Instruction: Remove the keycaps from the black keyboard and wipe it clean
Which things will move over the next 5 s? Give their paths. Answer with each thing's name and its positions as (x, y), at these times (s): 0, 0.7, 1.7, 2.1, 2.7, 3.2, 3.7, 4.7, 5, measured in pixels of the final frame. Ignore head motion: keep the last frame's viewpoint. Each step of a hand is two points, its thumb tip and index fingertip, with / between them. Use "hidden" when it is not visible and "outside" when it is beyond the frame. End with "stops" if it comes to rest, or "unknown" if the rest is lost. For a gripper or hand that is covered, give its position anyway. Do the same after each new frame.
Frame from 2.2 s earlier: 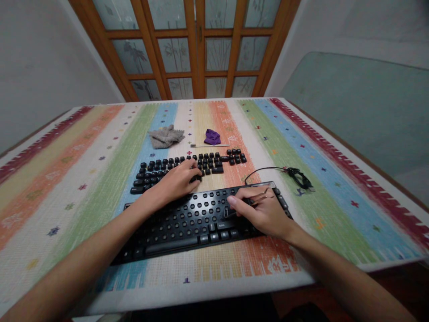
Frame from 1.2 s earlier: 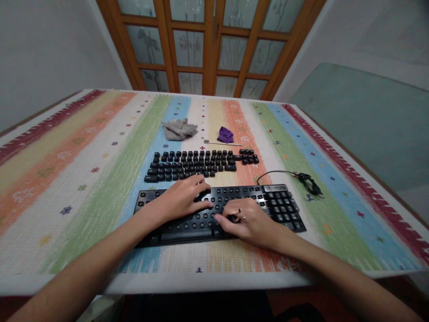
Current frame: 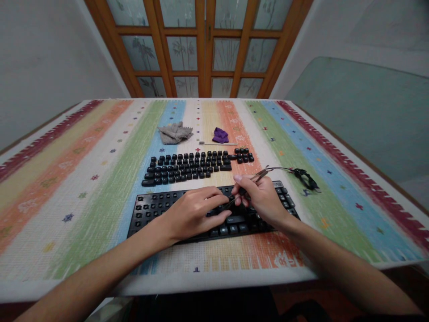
wire keycap puller: (253, 180) (264, 182) (266, 186) (266, 188) (261, 189) (264, 201) (265, 211) (252, 232) (250, 232)
small black keycap: (231, 206) (230, 193) (216, 171) (214, 171) stops
left hand: (229, 212)/(232, 206) (234, 202)/(233, 191) (217, 176)/(219, 173) (216, 176)/(217, 174) (215, 175)/(216, 174) (220, 219)/(223, 215) (231, 225)/(226, 225) (233, 221)/(227, 221) (231, 221)/(227, 219)
right hand: (233, 176)/(234, 195) (244, 175)/(240, 191) (241, 181)/(242, 198) (242, 184)/(244, 201) (238, 186)/(241, 203) (251, 202)/(254, 217) (257, 205)/(259, 215) (243, 217)/(245, 217) (242, 218)/(245, 216)

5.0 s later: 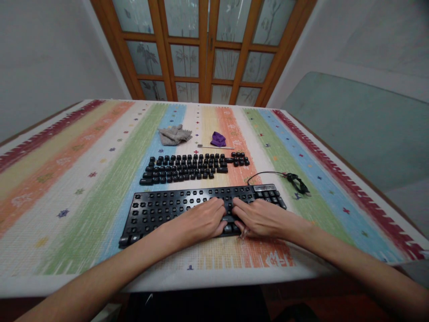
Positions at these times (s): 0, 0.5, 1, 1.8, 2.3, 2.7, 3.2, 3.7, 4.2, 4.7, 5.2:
wire keycap puller: (243, 232) (247, 227) (241, 228) (240, 228) (233, 183) (228, 181) (230, 178) (239, 165) (239, 176) (241, 190) (267, 179)
long black Shift keycap: (229, 218) (229, 218) (229, 218) (228, 217) (224, 176) stops
left hand: (226, 220)/(222, 219) (226, 222)/(222, 219) (224, 222)/(223, 217) (223, 222)/(222, 218) (206, 191)/(206, 185) (178, 205)/(179, 200) (151, 223)/(154, 217) (126, 228)/(127, 218) (137, 245)/(137, 230) (136, 250)/(135, 235) (138, 249)/(136, 233)
right hand: (236, 218)/(240, 217) (237, 221)/(240, 217) (239, 222)/(240, 217) (237, 223)/(236, 215) (232, 182)/(233, 176) (228, 180)/(231, 176) (230, 178)/(229, 175) (228, 169)/(223, 174) (236, 178)/(233, 184) (239, 192)/(236, 194) (259, 163)/(254, 183)

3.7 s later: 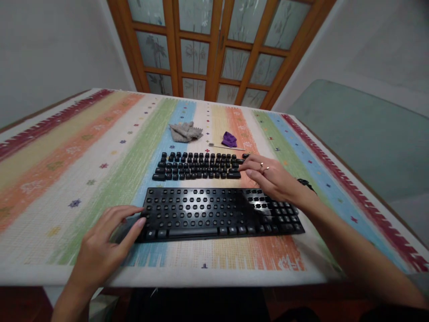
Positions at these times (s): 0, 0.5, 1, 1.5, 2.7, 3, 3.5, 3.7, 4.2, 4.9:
wire keycap puller: (258, 167) (254, 178) (253, 192) (289, 184) (148, 222) (147, 225) (135, 228) (138, 221) (150, 231) (133, 222)
left hand: (143, 223)/(143, 213) (152, 240)/(151, 225) (151, 245)/(149, 230) (153, 245)/(150, 228) (140, 247)/(143, 237) (142, 249)/(142, 239) (141, 250)/(139, 235) (141, 251)/(139, 239) (141, 250)/(141, 239) (144, 249)/(143, 239)
right hand: (248, 171)/(239, 175) (251, 180)/(246, 185) (252, 194)/(247, 195) (283, 167)/(272, 186) (138, 240)/(126, 240) (137, 243)/(127, 243) (115, 257)/(130, 239) (109, 257)/(137, 238) (127, 254)/(140, 245) (108, 247)/(134, 238)

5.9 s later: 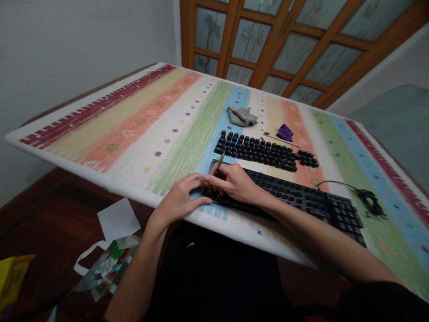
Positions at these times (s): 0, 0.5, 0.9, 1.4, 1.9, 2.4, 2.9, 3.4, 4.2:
wire keycap puller: (218, 167) (225, 168) (227, 183) (253, 170) (272, 172) (247, 181) (235, 184) (234, 190) (230, 166)
black Ctrl keycap: (208, 192) (213, 191) (208, 194) (220, 163) (216, 151) stops
left hand: (212, 201)/(212, 190) (212, 195)/(214, 190) (208, 198)/(212, 192) (216, 167)/(223, 162) (214, 155)/(216, 153) (216, 156)/(217, 154) (214, 154)/(215, 151) (205, 194)/(216, 187) (215, 201)/(216, 191)
right hand: (203, 176)/(214, 184) (211, 180)/(216, 183) (214, 196)/(213, 195) (237, 173)/(236, 175) (258, 175)/(255, 174) (235, 189)/(233, 188) (221, 194)/(222, 192) (223, 201)/(221, 195) (217, 173)/(223, 183)

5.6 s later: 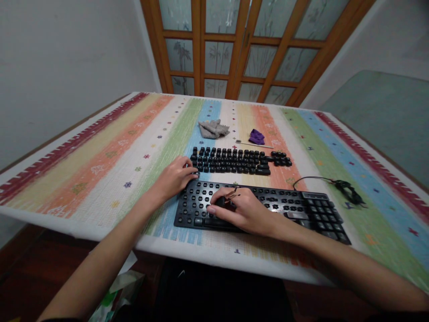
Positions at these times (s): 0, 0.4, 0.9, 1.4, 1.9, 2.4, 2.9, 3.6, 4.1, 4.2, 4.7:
wire keycap puller: (224, 199) (217, 206) (211, 214) (208, 232) (205, 211) (205, 210) (205, 203) (202, 200) (206, 195) (207, 199) (217, 193)
left hand: (196, 175)/(198, 174) (197, 175)/(197, 176) (197, 176)/(197, 175) (198, 176)/(200, 174) (196, 176)/(198, 174) (196, 176)/(198, 174) (195, 176)/(197, 175) (195, 176)/(197, 174) (195, 176)/(197, 174) (195, 176)/(198, 173) (183, 164)/(185, 160)
right hand: (209, 210)/(209, 208) (202, 218)/(203, 216) (197, 227)/(199, 221) (192, 237)/(198, 232) (191, 224)/(197, 220) (191, 223)/(197, 219) (192, 217)/(197, 217) (189, 213)/(197, 215) (191, 209)/(200, 214) (192, 212)/(199, 216) (200, 206)/(205, 209)

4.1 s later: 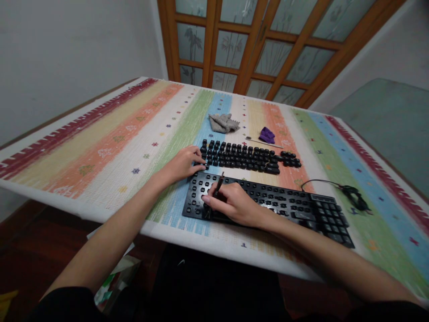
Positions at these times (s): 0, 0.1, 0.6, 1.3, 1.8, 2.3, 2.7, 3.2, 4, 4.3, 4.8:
wire keycap puller: (217, 188) (219, 192) (230, 187) (238, 178) (241, 170) (248, 175) (247, 187) (261, 180) (262, 193) (262, 195) (267, 194)
black Alt keycap: (206, 213) (207, 213) (212, 208) (218, 203) (220, 192) (226, 190) (222, 195) (222, 181) (214, 166) stops
left hand: (203, 168)/(206, 167) (204, 168)/(206, 166) (193, 155)/(195, 152) (192, 158)/(196, 154) (207, 172)/(210, 166) (221, 193)/(228, 187) (224, 198)/(225, 196) (220, 184)/(220, 179) (213, 169)/(214, 167) stops
right hand: (203, 200)/(209, 205) (204, 203)/(208, 207) (214, 197)/(216, 201) (221, 186)/(223, 192) (224, 178)/(225, 185) (232, 182)/(230, 183) (233, 193)/(232, 196) (248, 183)/(243, 185) (246, 198)/(242, 195) (246, 200)/(242, 196) (251, 199)/(247, 195)

